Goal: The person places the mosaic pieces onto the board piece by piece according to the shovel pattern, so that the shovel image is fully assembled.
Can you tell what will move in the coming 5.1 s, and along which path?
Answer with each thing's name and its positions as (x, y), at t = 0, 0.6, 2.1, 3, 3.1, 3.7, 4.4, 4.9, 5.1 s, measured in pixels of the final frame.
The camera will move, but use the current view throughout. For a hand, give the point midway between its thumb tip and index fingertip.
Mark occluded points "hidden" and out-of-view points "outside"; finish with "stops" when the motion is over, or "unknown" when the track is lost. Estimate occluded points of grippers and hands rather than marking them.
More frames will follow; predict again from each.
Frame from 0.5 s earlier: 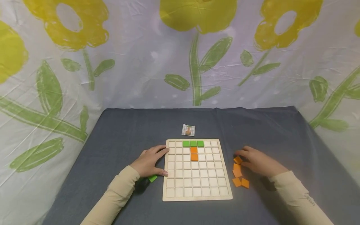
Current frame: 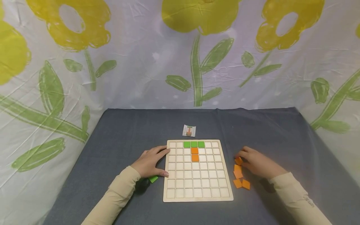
orange square tile: (239, 161) (236, 158) (197, 165) stops
right hand: (232, 160) (229, 160) (193, 165) (191, 165) (191, 165) (210, 161) (240, 179) (239, 183) (239, 183)

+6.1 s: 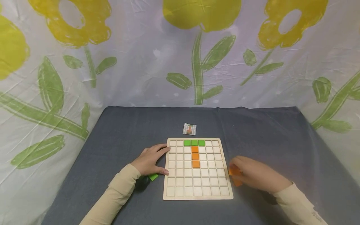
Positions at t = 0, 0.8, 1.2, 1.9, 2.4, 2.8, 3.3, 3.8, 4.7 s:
orange square tile: (235, 171) (195, 169) (189, 172) stops
right hand: (225, 173) (191, 169) (185, 172) (184, 172) (185, 170) (211, 161) (231, 163) (231, 166) (225, 162)

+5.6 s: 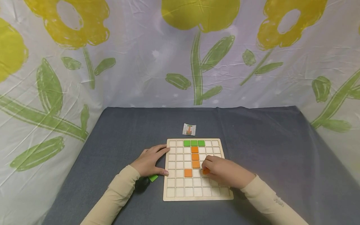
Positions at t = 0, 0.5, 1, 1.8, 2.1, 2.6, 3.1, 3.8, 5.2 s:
orange square tile: (206, 171) (200, 174) (197, 174) stops
orange square tile: hidden hidden hidden hidden hidden (234, 174) (235, 173) (234, 169) (207, 173)
right hand: (202, 171) (195, 173) (192, 174) (194, 172) (208, 169) (229, 172) (230, 171) (228, 169) (204, 171)

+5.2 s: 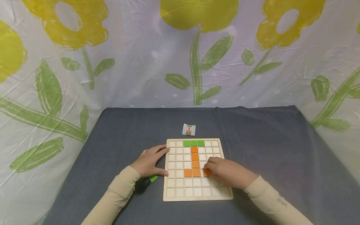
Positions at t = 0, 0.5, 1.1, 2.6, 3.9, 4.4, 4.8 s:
orange square tile: hidden hidden hidden (236, 179) hidden (199, 180) (197, 182)
right hand: (204, 171) (202, 172) (202, 172) (229, 179) (199, 169) (192, 175) (191, 177)

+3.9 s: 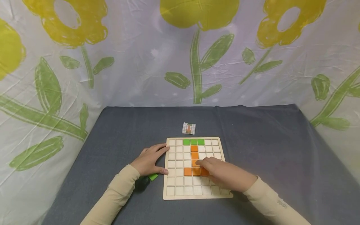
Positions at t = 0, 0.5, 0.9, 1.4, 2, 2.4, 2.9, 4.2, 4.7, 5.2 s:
green square tile: hidden hidden hidden hidden hidden hidden hidden (133, 176) (133, 176) (142, 169)
left hand: (166, 158) (166, 158) (166, 158) (166, 158) (166, 158) (166, 158) (166, 158) (131, 179) (132, 176) (141, 169)
right hand: (199, 168) (192, 174) (191, 176) (191, 176) (198, 164) (212, 154) (215, 154) (216, 154) unknown

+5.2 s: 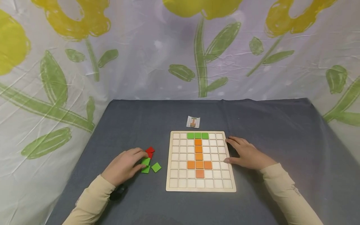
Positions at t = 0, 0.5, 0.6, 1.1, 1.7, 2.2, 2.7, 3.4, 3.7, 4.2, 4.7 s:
green square tile: (146, 162) (173, 164) (178, 166) (187, 173) (190, 174) stops
left hand: (145, 162) (171, 165) (175, 167) (185, 173) (187, 174) (189, 174) (188, 173) (183, 171) (171, 166) (149, 166) (146, 169)

